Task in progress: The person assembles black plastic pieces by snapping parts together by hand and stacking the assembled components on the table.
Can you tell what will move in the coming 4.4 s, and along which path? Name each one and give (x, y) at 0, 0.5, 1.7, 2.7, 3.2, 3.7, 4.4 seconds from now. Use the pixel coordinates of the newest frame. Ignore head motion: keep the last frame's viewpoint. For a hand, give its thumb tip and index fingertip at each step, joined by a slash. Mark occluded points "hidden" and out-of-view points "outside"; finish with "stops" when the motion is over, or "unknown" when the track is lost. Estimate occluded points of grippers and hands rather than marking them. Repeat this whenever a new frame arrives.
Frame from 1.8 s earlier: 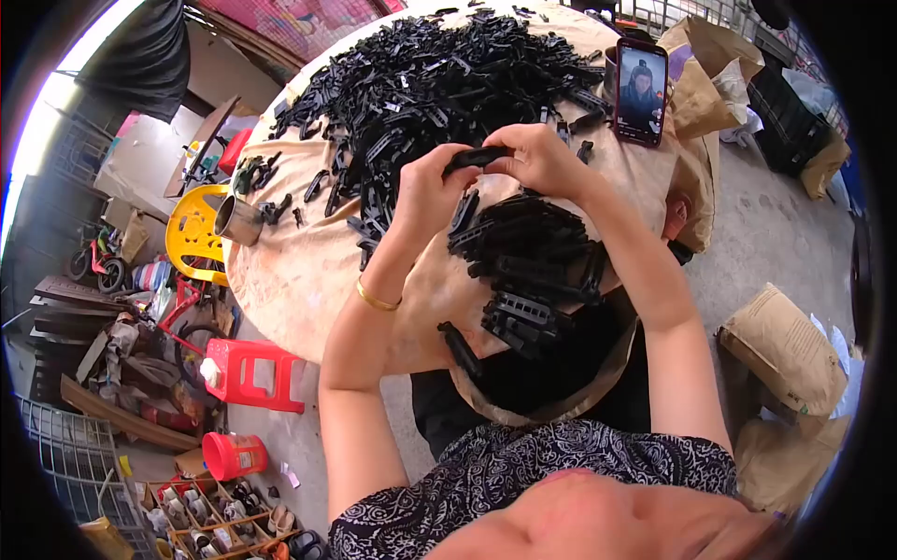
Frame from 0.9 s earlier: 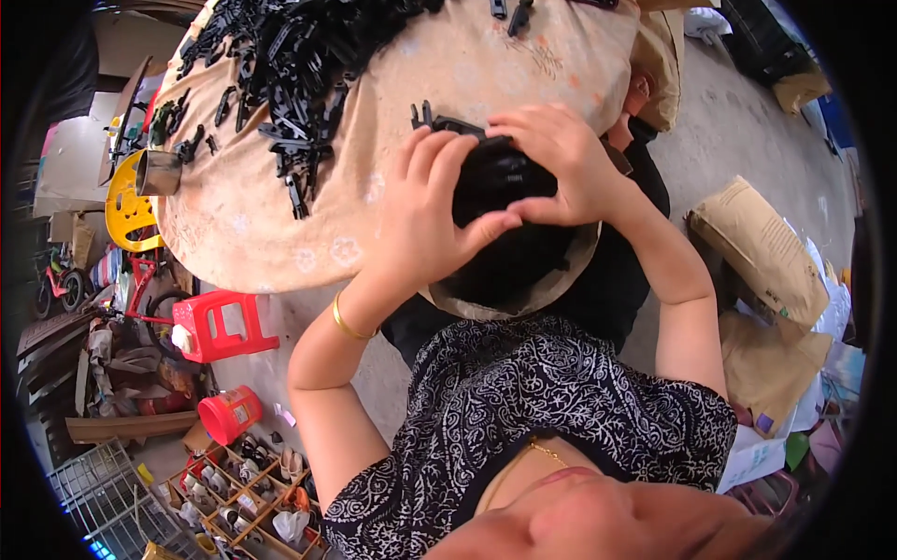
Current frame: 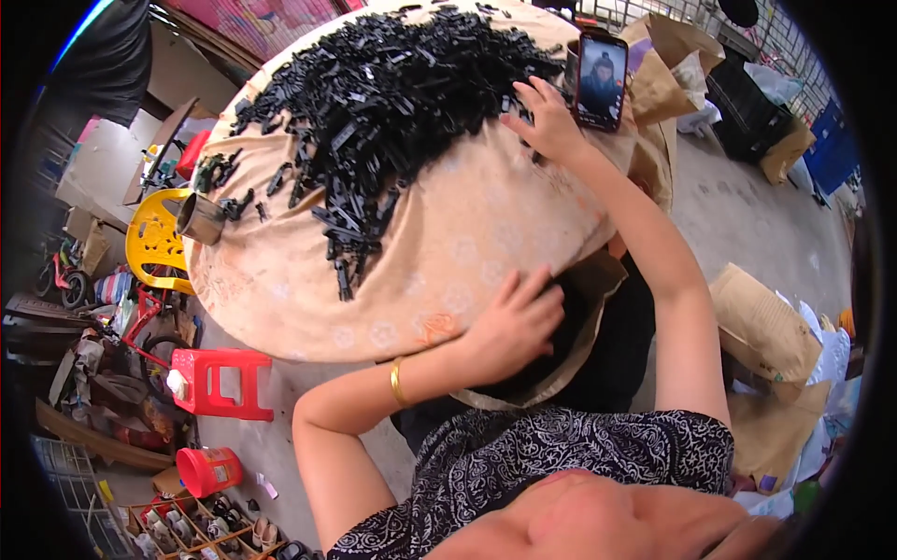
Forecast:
black plastic piece: hidden hidden (389, 158) (439, 184) (446, 204) (456, 201) (492, 268)
left hand: (544, 352)/(558, 310) (390, 264)/(344, 208) (402, 164)/(382, 151) (441, 194)/(441, 171) (450, 200)/(463, 194) (456, 215)/(458, 188) (483, 281)/(491, 255)
right hand: (501, 120)/(514, 85) (448, 62)/(474, 72) (411, 126)/(418, 124) (462, 176)/(452, 171) (471, 212)/(461, 205) (476, 215)/(467, 184) (501, 194)/(499, 186)

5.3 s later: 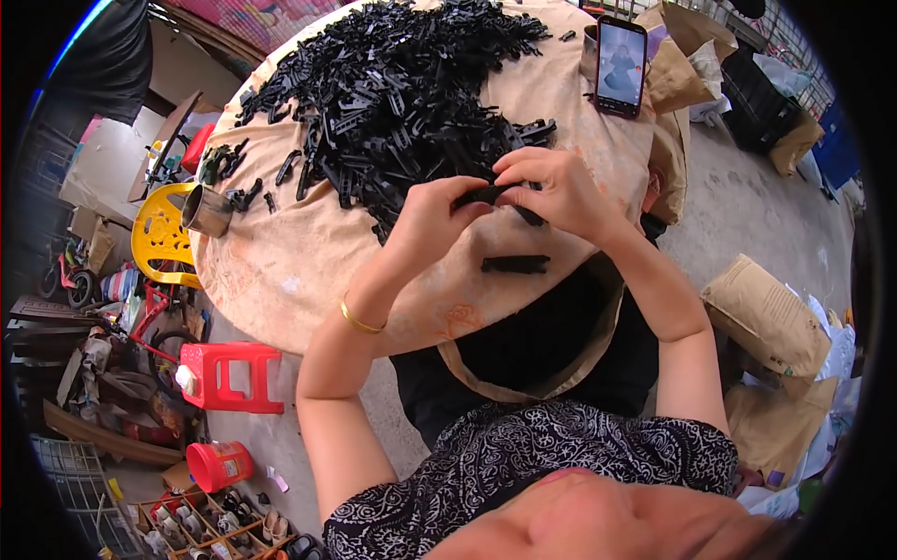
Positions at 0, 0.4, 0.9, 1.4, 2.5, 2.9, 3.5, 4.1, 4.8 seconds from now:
black plastic piece: (484, 195) (481, 176) (488, 193) (497, 199) (516, 274) stops
black plastic piece: hidden hidden hidden hidden (497, 165) (474, 172) (473, 173) (498, 186) (526, 250)
left hand: (483, 203)/(486, 184) (462, 169)/(477, 179) (482, 208)/(482, 182) (486, 210)/(489, 185) (509, 216)/(520, 203) (472, 177)/(469, 167) (479, 183)/(478, 162) (484, 197)/(489, 167) (534, 229)/(546, 212)
right hand: (509, 195)/(502, 183) (509, 192)/(502, 176) (509, 205)/(509, 174) (511, 215)/(507, 184) (511, 164)/(506, 153) (511, 131)/(513, 126) (488, 175)/(495, 158) (506, 203)/(506, 178) (504, 179)/(503, 161)

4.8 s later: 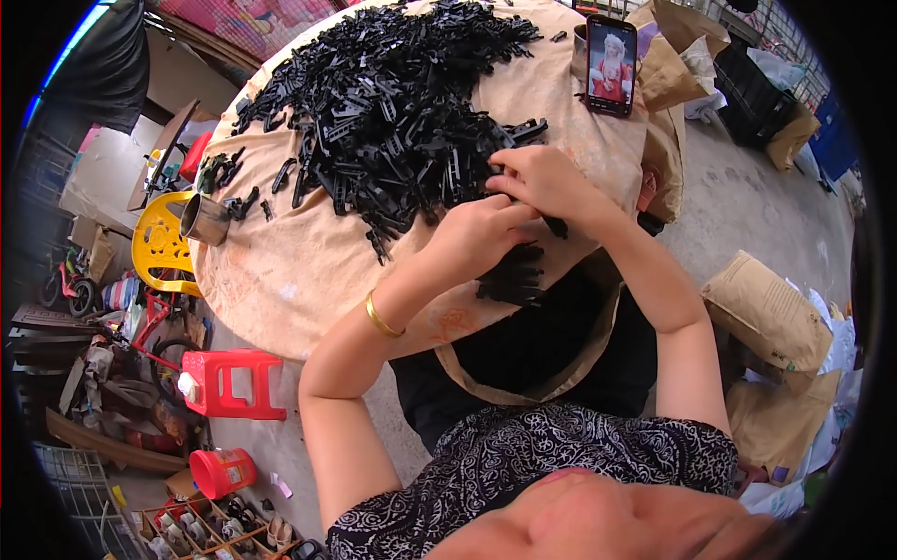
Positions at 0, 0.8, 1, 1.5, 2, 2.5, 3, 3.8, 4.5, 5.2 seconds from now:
black plastic piece: hidden (498, 172) (473, 169) (467, 203) (490, 188) (495, 198) (513, 243) (506, 241) stops
black plastic piece: hidden hidden hidden hidden hidden hidden hidden (438, 170) (464, 183) (490, 208)
left hand: (527, 231)/(538, 213) (487, 195)/(483, 184) (463, 174)/(472, 170) (468, 178)/(487, 193) (481, 201)/(483, 174) (497, 210)/(494, 185) (516, 250)/(516, 227) (424, 166)/(433, 163) (468, 195)/(465, 167) (476, 209)/(478, 187)
right hand: (496, 182)/(496, 164) (518, 149)/(527, 144) (513, 154)/(518, 145) (512, 207)/(495, 196) (504, 206)/(499, 173) (512, 209)/(510, 189) (535, 200)/(526, 177) (493, 223)/(473, 216) (489, 202)/(481, 173) (510, 224)/(507, 207)

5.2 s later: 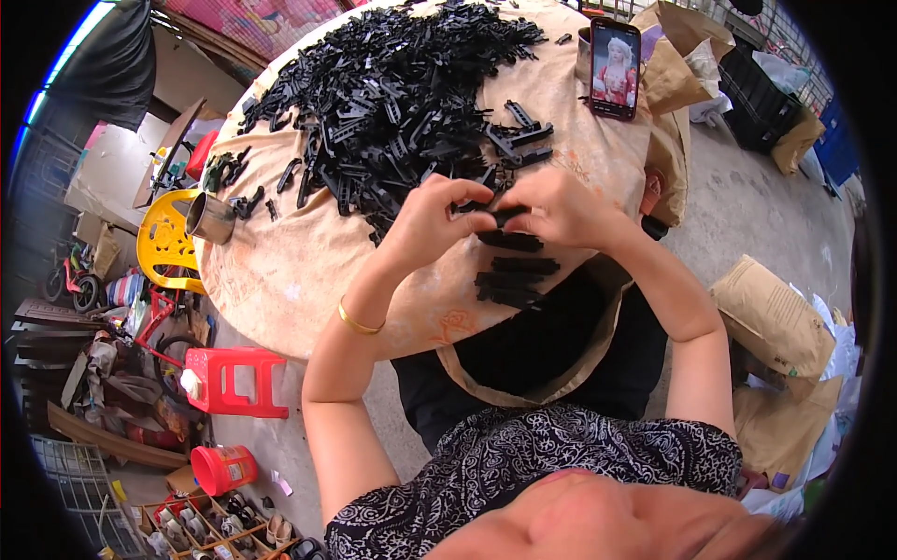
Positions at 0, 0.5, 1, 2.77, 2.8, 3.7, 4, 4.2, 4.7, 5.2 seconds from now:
black plastic piece: (491, 211) (490, 244) stops
black plastic piece: hidden (449, 164) (468, 182) (490, 231) (497, 222) stops
black plastic piece: hidden hidden hidden hidden hidden (466, 176) (479, 171) (472, 180) (495, 184) (499, 183)
left hand: (478, 212)/(481, 190) (452, 173)/(446, 160) (450, 165)/(475, 173) (457, 171)/(447, 156) (445, 152)/(429, 140) (471, 189)/(477, 156) (463, 179)/(471, 161) (475, 191)/(479, 162) (476, 199)/(481, 172) (478, 198)/(485, 175)
right hand: (512, 227)/(509, 210) (516, 195)/(507, 185) (499, 188)/(486, 171) (507, 232)/(506, 217) (507, 234)/(505, 220) (480, 176)/(481, 149) (497, 163)/(491, 148) (491, 177)/(489, 168) (501, 205)/(501, 171) (498, 203)/(502, 175)

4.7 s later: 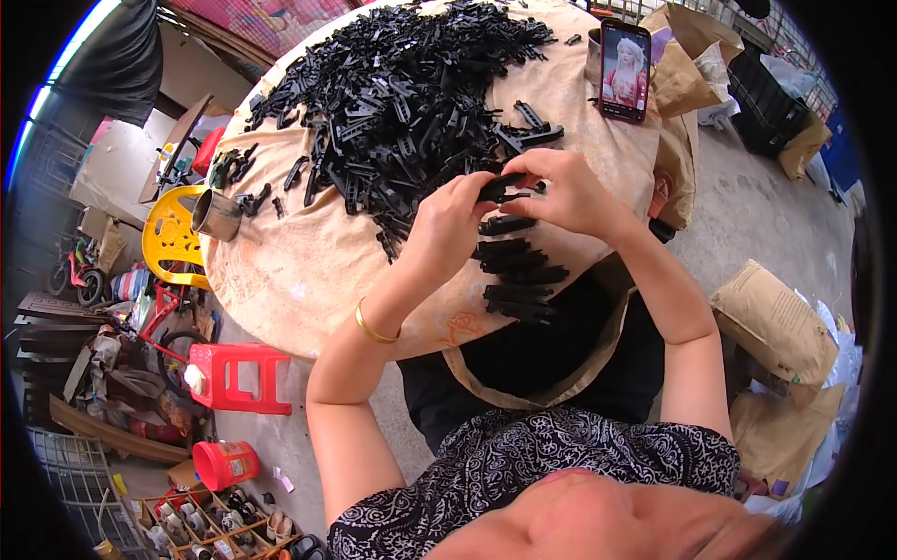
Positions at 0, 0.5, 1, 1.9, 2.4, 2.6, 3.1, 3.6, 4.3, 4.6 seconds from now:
black plastic piece: (503, 186) (507, 185) (517, 231) (514, 231) (514, 231) (514, 231) (514, 231) hidden hidden hidden
black plastic piece: hidden hidden hidden (481, 173) (493, 185) (497, 189) (498, 210) (498, 242) stops
left hand: (484, 201)/(489, 174) (486, 200)/(493, 177) (519, 240)/(521, 224) (472, 181)/(480, 158) (484, 199)/(485, 170) (489, 198)/(491, 175) (464, 177)/(458, 160) (418, 156)/(397, 144) (402, 155)/(412, 148) (409, 156)/(420, 146)
right hand: (509, 207)/(509, 173) (506, 205)/(511, 177) (515, 184)/(514, 166) (506, 175)/(500, 159) (505, 205)/(498, 173) (508, 203)/(505, 174) (513, 218)/(506, 200) (472, 203)/(472, 190) (488, 196)/(494, 189) (496, 183)/(497, 178)

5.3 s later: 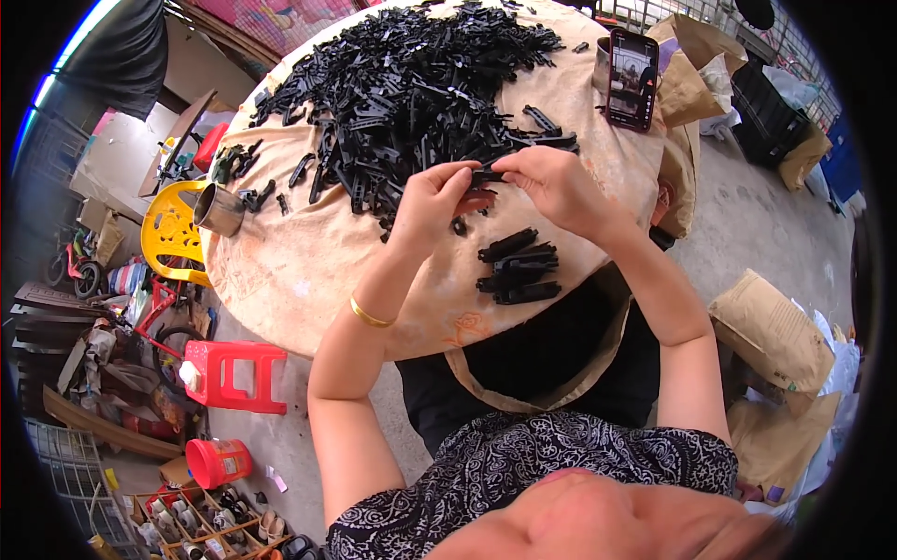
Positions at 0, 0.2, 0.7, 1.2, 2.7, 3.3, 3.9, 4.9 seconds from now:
black plastic piece: (481, 174) (485, 175) (505, 184) (510, 192) (528, 237) stops
black plastic piece: hidden hidden hidden hidden (484, 176) (494, 198) (527, 231) (527, 231)
left hand: (467, 168)/(479, 163) (485, 182)/(485, 171) (491, 199)/(491, 175) (494, 207)/(497, 184) (472, 187)/(477, 157) (492, 212)/(495, 190) (397, 149)/(399, 130) (479, 187)/(479, 160)
right hand: (510, 175)/(503, 166) (510, 186)/(503, 173) (512, 204)/(509, 175) (518, 210)/(515, 189) (495, 191)/(491, 151) (511, 180)/(503, 170) (504, 184)/(491, 164) (499, 179)/(496, 144)

